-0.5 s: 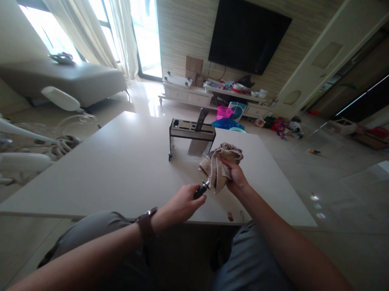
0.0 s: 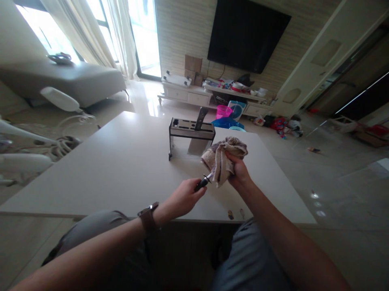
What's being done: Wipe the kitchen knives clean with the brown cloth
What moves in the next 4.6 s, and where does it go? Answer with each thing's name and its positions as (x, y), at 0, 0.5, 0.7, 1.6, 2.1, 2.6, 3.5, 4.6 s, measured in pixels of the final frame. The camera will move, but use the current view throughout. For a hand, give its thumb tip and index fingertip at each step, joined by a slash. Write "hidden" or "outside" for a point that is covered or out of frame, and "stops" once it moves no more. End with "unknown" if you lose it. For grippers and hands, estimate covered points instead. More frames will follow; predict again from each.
honing steel with black handle: (210, 176) (215, 171) (206, 174) (215, 172) (203, 180) (197, 182) (215, 175) (214, 176)
brown patterned cloth: (224, 158) (232, 152) (217, 158) (234, 150) (216, 161) (210, 164) (233, 153) (232, 154)
left hand: (207, 188)/(202, 195) (209, 186)/(201, 196) (208, 182)/(203, 193) (209, 186)/(201, 195) (207, 188)/(203, 191) (205, 186)/(207, 184) (209, 193)/(202, 198) (208, 194)/(201, 199)
right hand: (224, 153)/(223, 151) (234, 148)/(233, 149) (219, 159)/(218, 156) (235, 147)/(235, 145) (217, 159)/(216, 156) (208, 163)/(210, 157) (233, 149)/(231, 148) (232, 150)/(231, 149)

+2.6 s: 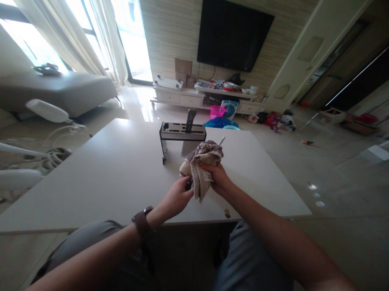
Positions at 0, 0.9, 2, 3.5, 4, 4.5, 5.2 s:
honing steel with black handle: (190, 184) (207, 175) (206, 176) (206, 174) (198, 174) (196, 172) (201, 171)
brown patterned cloth: (202, 165) (224, 152) (223, 153) (224, 151) (206, 161) (200, 166) (217, 155)
left hand: (198, 187)/(200, 185) (202, 194)/(195, 199) (201, 195)/(194, 201) (200, 189)/(194, 199) (196, 178)/(196, 194) (196, 177)/(192, 193) (198, 184)/(190, 196)
right hand: (199, 164)/(201, 158) (224, 148)/(223, 147) (223, 149)/(222, 148) (224, 148)/(223, 146) (206, 166)/(206, 161) (197, 168)/(199, 162) (216, 152)/(216, 152)

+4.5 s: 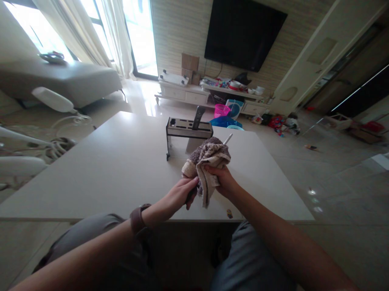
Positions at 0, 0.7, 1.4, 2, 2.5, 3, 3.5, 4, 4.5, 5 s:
honing steel with black handle: (203, 171) (208, 170) (203, 171) (211, 171) (206, 161) (204, 161) (207, 168) (212, 171) (208, 163) (206, 166)
brown patterned cloth: (207, 165) (224, 155) (208, 164) (235, 150) (223, 156) (211, 162) (208, 164) (233, 149) (230, 152) (206, 166)
left hand: (203, 177)/(198, 192) (204, 184)/(195, 195) (204, 189)/(202, 194) (204, 190)/(195, 196) (194, 173)/(195, 189) (195, 173)/(193, 191) (201, 176)/(195, 194) (203, 180)/(199, 196) (199, 179)/(196, 189) (200, 181)/(199, 188)
right hand: (204, 167)/(206, 161) (224, 152)/(223, 152) (206, 170)/(208, 161) (236, 148)/(237, 146) unknown

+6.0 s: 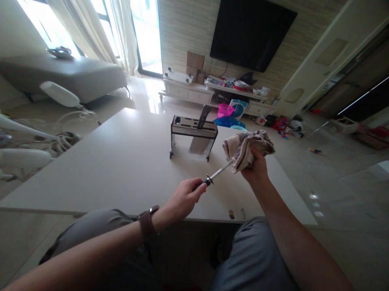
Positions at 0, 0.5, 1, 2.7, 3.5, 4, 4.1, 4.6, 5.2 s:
honing steel with black handle: (218, 172) (211, 161) (210, 168) (217, 172) (208, 170) (215, 171) (217, 171) (211, 170) (210, 170)
brown patterned cloth: (246, 148) (228, 156) (215, 164) (239, 151) (210, 166) (229, 155) (235, 153) (227, 156) (212, 164)
left hand: (207, 184)/(204, 194) (203, 176)/(201, 186) (207, 179)/(202, 189) (208, 182)/(205, 194) (205, 178)/(199, 190) (207, 181)/(204, 192) (208, 182)/(204, 193) (204, 179)/(203, 191) (205, 179)/(202, 190)
right hand: (248, 146)/(249, 143) (228, 154)/(228, 153) (213, 165)/(215, 158) (239, 148)/(239, 145) (209, 166)/(209, 160) (229, 152)/(229, 149) (236, 149)/(236, 146) (229, 151)/(228, 150) (210, 165)/(212, 159)

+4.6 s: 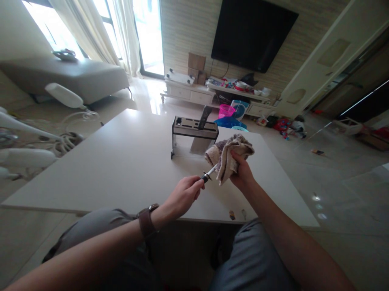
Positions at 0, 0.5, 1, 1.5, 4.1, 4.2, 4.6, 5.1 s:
honing steel with black handle: (211, 171) (210, 170) (216, 171) (217, 170) (191, 135) (185, 128) (194, 134) (203, 145)
brown patterned cloth: (228, 156) (213, 165) (234, 153) hidden (205, 177) (204, 178) (194, 182) (199, 186)
left hand: (204, 179)/(203, 191) (206, 179)/(202, 190) (209, 185)/(204, 193) (211, 185)/(205, 195) (197, 169)/(186, 173) (194, 167)/(180, 172) (195, 172)/(182, 175) (199, 179)/(200, 178)
right hand: (229, 152)/(229, 151) (210, 165)/(212, 159) (235, 149)/(235, 146) unknown

